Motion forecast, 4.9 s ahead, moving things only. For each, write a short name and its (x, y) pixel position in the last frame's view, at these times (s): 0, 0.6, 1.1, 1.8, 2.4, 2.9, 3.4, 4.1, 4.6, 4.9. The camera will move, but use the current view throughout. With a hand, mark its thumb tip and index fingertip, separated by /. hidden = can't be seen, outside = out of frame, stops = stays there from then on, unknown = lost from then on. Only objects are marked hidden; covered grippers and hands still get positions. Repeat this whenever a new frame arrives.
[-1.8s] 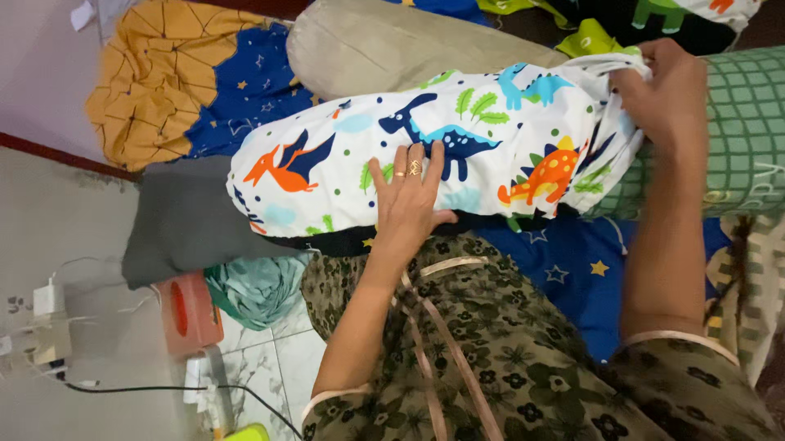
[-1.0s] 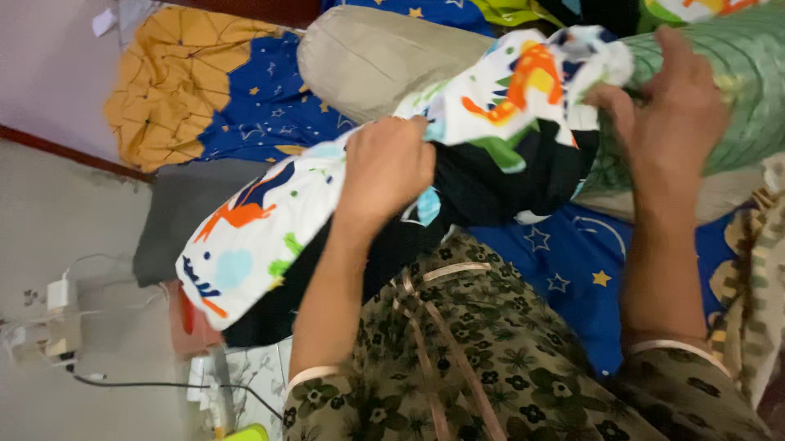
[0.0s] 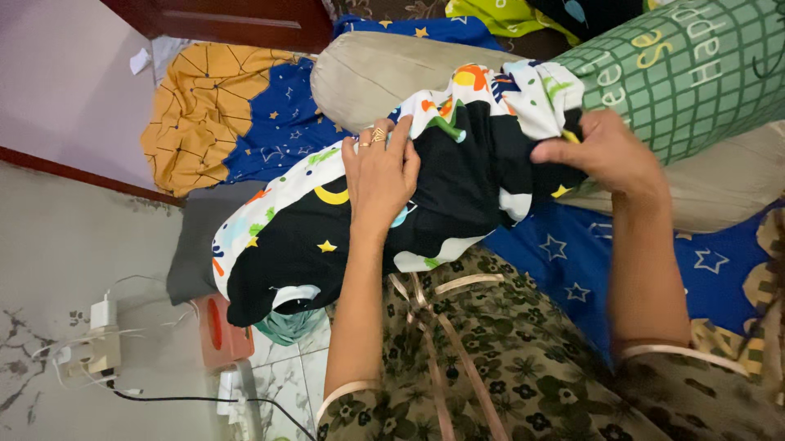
black and white dinosaur-print bolster cover: (411, 196) (410, 196) (410, 188) (410, 179) (386, 166) (397, 192) (401, 218) (408, 221) (416, 209) (409, 205)
green grid-patterned bolster pillow: (669, 80) (667, 88) (668, 85) (673, 92) (655, 84) (683, 98) (624, 102) (625, 108) (653, 95) (650, 99)
left hand: (410, 146)/(407, 118) (405, 141)/(403, 116) (403, 139)/(401, 115) (429, 177)/(423, 154) (412, 201)/(420, 166) (382, 213)/(387, 174) (400, 244)/(402, 176) (398, 244)/(402, 179) (390, 243)/(396, 177) (382, 229)/(384, 167)
right hand: (542, 138)/(541, 126) (528, 148)/(536, 125) (526, 136)/(525, 101) (537, 105)/(545, 87) (554, 133)/(549, 101) (576, 114)/(571, 102) (527, 136)/(543, 134) (496, 166)/(491, 165) (571, 123)/(570, 122) (545, 126)/(544, 115)

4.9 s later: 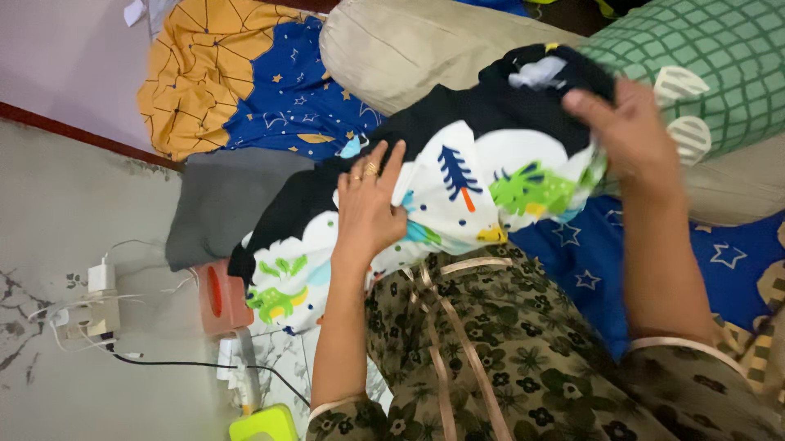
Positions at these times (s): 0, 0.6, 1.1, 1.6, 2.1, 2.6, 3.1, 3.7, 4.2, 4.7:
black and white dinosaur-print bolster cover: (423, 184) (412, 187) (425, 184) (423, 179) (423, 176) (400, 169) (406, 212) (394, 217) (403, 206) (408, 188)
green grid-patterned bolster pillow: (699, 74) (679, 81) (700, 81) (695, 79) (694, 72) (687, 62) (637, 53) (622, 67) (637, 57) (661, 54)
left hand: (394, 208)/(399, 142) (384, 189)/(384, 134) (378, 187)/(378, 142) (341, 170)/(330, 167) (415, 222)/(416, 173) (388, 188)/(390, 141) (379, 197)/(373, 165) (375, 207)/(370, 163) (375, 210)/(366, 161) (359, 183)/(354, 131)
right hand: (574, 102)/(574, 90) (519, 120)/(518, 126) (557, 106)/(564, 77) (558, 102)/(571, 87) (571, 107)/(580, 95) (573, 131)/(572, 94) (598, 86)/(599, 73) (466, 149)/(484, 129) (503, 112)/(497, 84) (533, 98)/(540, 81)

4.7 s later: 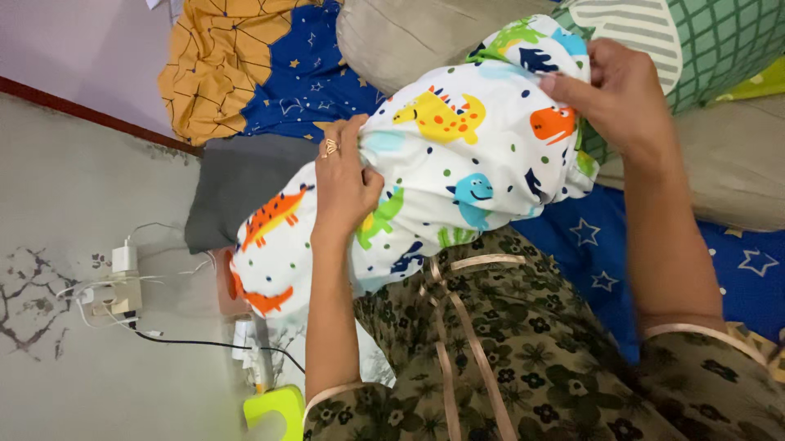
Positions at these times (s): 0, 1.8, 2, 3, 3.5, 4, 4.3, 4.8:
black and white dinosaur-print bolster cover: (417, 178) (434, 175) (428, 190) (426, 184) (429, 201) (434, 199) (447, 192) (436, 209)
green grid-patterned bolster pillow: (687, 43) (629, 51) (715, 31) (672, 35) (690, 52) (686, 41) (727, 30) (701, 43)
left hand: (368, 172)/(365, 119) (463, 198)/(428, 138) (466, 212)/(449, 176) (429, 217)/(403, 197) (462, 256)/(438, 219) (483, 237)/(465, 194) (491, 255)/(488, 226) (497, 264)/(493, 237)

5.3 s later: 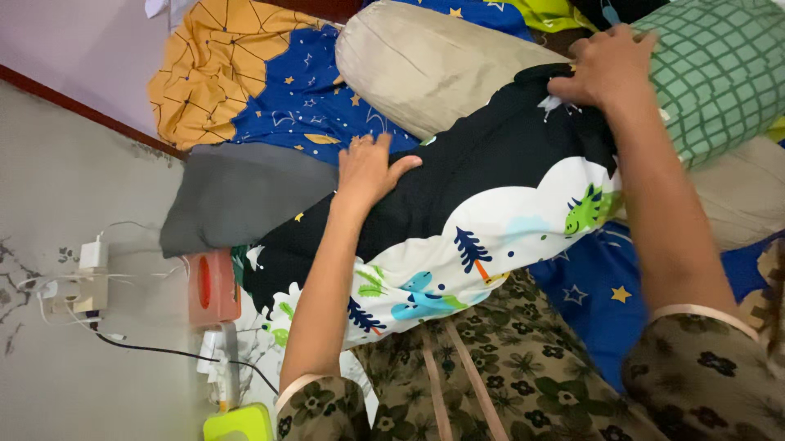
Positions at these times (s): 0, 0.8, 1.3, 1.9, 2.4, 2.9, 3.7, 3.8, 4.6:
black and white dinosaur-print bolster cover: (435, 214) (428, 174) (425, 208) (455, 192) (440, 212) (452, 209) (457, 194) (445, 164) (442, 183)
green grid-patterned bolster pillow: (711, 74) (736, 37) (673, 43) (774, 40) (737, 58) (733, 72) (746, 123) (737, 115) (669, 53)
left hand: (418, 159)/(388, 147) (418, 183)/(370, 186) (515, 206)/(507, 141) (518, 230)/(527, 170) (523, 263)/(542, 214) (487, 222)/(500, 201) (380, 166)/(361, 173) (359, 160)/(345, 171) (488, 185)/(448, 117)
right hand: (555, 85)/(573, 51) (683, 39)/(672, 51) (612, 77)/(611, 87) (638, 26)/(646, 6) (560, 74)/(577, 53) (597, 65)/(613, 50) (687, 44)/(689, 48) (709, 33)/(699, 33) (606, 116)/(612, 99)

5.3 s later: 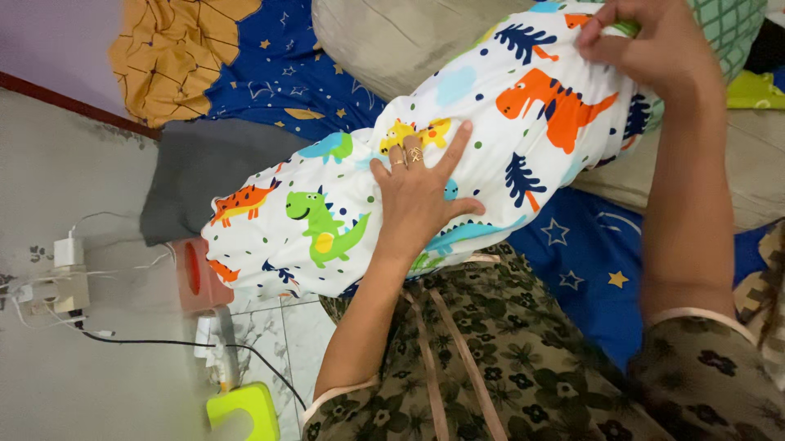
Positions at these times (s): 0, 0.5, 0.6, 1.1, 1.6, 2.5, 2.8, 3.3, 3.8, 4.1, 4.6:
black and white dinosaur-print bolster cover: (435, 172) (436, 181) (434, 181) (441, 187) (446, 176) (425, 230) (422, 228) (437, 210) (429, 223) (440, 211) (432, 227)
green grid-patterned bolster pillow: (730, 37) (733, 39) (735, 30) (726, 51) outside (682, 71) (679, 67) (706, 33) (706, 70) (723, 54) (696, 76)
left hand: (486, 214)/(469, 125) (482, 226)/(471, 147) (482, 226)/(471, 148) (422, 149)/(390, 102) (427, 153)/(373, 138) (512, 224)/(485, 131) (510, 223)/(491, 135) (513, 229)/(519, 155) (517, 249)/(538, 173) (499, 214)/(508, 150) (482, 152)/(444, 120)
right hand: (591, 52)/(590, 40) outside unknown

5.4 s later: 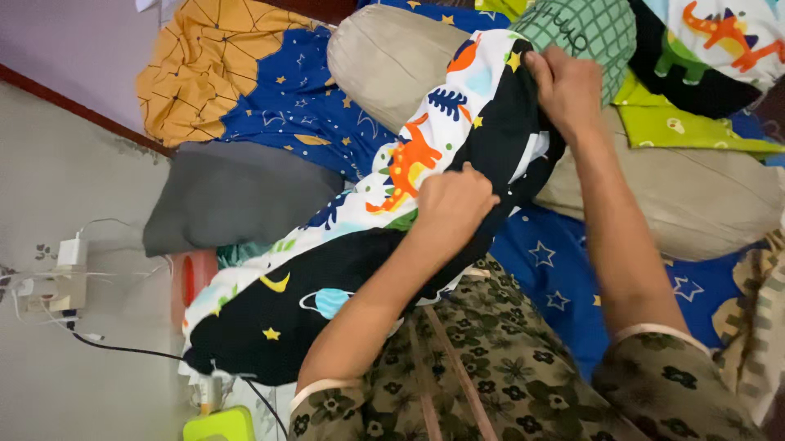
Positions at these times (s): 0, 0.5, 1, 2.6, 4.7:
black and white dinosaur-print bolster cover: (392, 239) (405, 235) (408, 222) (381, 197) (417, 214)
green grid-patterned bolster pillow: (583, 37) (611, 13) (646, 42) hidden (608, 61)
left hand: (495, 200)/(473, 184) (513, 187)/(485, 188) (521, 198)/(496, 194) (451, 201)/(418, 216) (446, 158)/(454, 142)
right hand: (524, 60)/(541, 70) (535, 44)/(535, 28) (558, 28)/(562, 3) (576, 21)/(575, 16) (516, 38)/(512, 17)

